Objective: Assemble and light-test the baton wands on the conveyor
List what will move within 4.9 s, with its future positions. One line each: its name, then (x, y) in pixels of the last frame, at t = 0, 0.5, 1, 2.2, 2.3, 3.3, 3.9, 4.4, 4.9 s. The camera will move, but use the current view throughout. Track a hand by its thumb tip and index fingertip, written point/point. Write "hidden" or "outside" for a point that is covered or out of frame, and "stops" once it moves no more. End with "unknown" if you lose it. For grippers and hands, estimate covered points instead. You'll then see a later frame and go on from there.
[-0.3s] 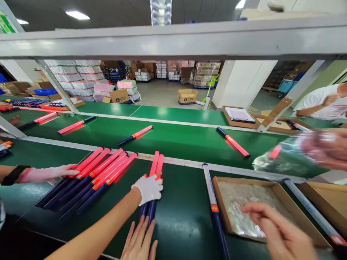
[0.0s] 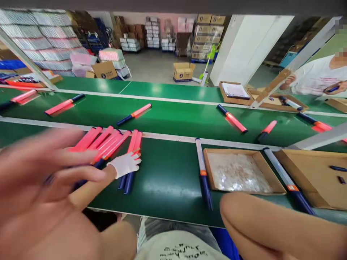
light baton with navy handle and orange band: (135, 154) (135, 154) (135, 154) (135, 154) (135, 154) (135, 154) (123, 163) (150, 150) (173, 143)
small clear plastic tab: hidden hidden hidden (188, 170) (189, 172) (187, 180) (188, 178) (188, 179) (191, 181)

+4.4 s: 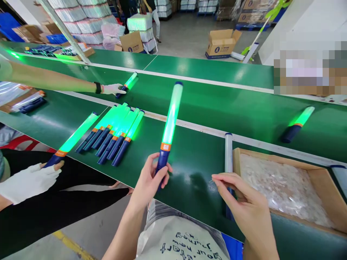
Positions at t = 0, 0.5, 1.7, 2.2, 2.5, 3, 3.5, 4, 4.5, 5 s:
light baton with navy handle and orange band: (168, 134) (197, 132) (190, 132) (187, 130) (186, 132) (184, 133) (184, 135) (179, 133) (183, 133) (182, 132)
left hand: (166, 164)/(163, 157) (181, 168)/(177, 155) (178, 169)/(173, 155) (177, 170)/(169, 156) (178, 170)/(172, 155) (179, 173)/(175, 155) (176, 173)/(172, 154) (174, 171)/(166, 152) (176, 173)/(166, 160) (176, 172)/(164, 166)
right hand: (216, 184)/(213, 182) (221, 189)/(216, 185) (218, 187)/(214, 185) (217, 188)/(213, 187) (216, 188)/(211, 187) (194, 184)/(181, 166) (204, 165)/(196, 138) (200, 194)/(177, 173) (202, 192)/(179, 171) (204, 192)/(182, 170)

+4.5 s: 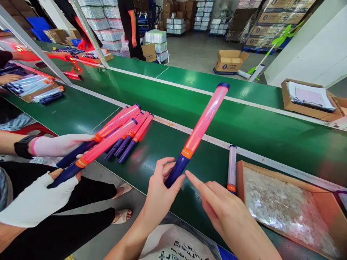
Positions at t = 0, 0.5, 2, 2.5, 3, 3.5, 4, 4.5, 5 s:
light baton with navy handle and orange band: (196, 137) (195, 136) (189, 143) (190, 143) (191, 143) (190, 143) (189, 152) (197, 138) (192, 135)
small clear plastic tab: hidden hidden hidden hidden hidden hidden (212, 185) (204, 176) (205, 176)
left hand: (183, 175)/(174, 161) (183, 174)/(172, 167) (184, 172)/(186, 169) (183, 173)/(187, 168) (184, 175)/(187, 165) (184, 173)/(185, 158) (182, 172)/(182, 162) (187, 177)/(180, 156) (179, 171)/(178, 155)
right hand: (208, 197)/(188, 173) (209, 196)/(190, 172) (209, 197)/(199, 172) (209, 200)/(199, 174) (210, 200)/(201, 174) (211, 200)/(200, 173) (220, 184)/(216, 183) (212, 183)/(210, 183) (212, 181)/(208, 179)

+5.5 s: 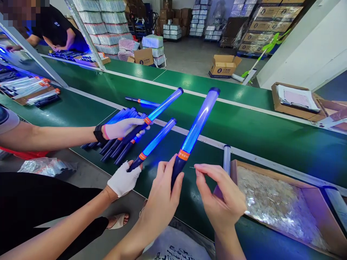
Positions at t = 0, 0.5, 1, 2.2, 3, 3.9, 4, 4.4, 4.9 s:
light baton with navy handle and orange band: (191, 140) (196, 141) (196, 142) (188, 152) (191, 152) (188, 148) (186, 145) (191, 136) (186, 136)
left hand: (179, 173)/(179, 157) (182, 175)/(185, 158) (179, 174)/(180, 156) (174, 166)/(191, 172) (156, 178)/(157, 192) (184, 167)/(189, 170) (188, 167)/(188, 172) (187, 169)/(181, 156) (183, 167)/(176, 156)
right hand: (199, 172)/(197, 170) (193, 172)/(191, 168) (191, 175)/(187, 169) (198, 178)/(197, 176) (193, 182)/(189, 176) (213, 179)/(213, 179) (218, 179)/(218, 180) (231, 181)/(230, 177) (220, 185)/(218, 180)

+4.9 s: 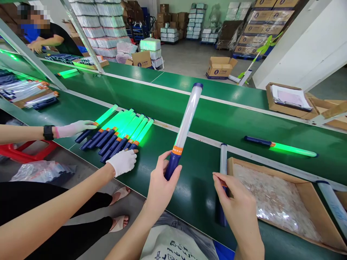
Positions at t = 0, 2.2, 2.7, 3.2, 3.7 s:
light baton with navy handle and orange band: (182, 135) hidden (250, 126) (230, 117) (223, 112)

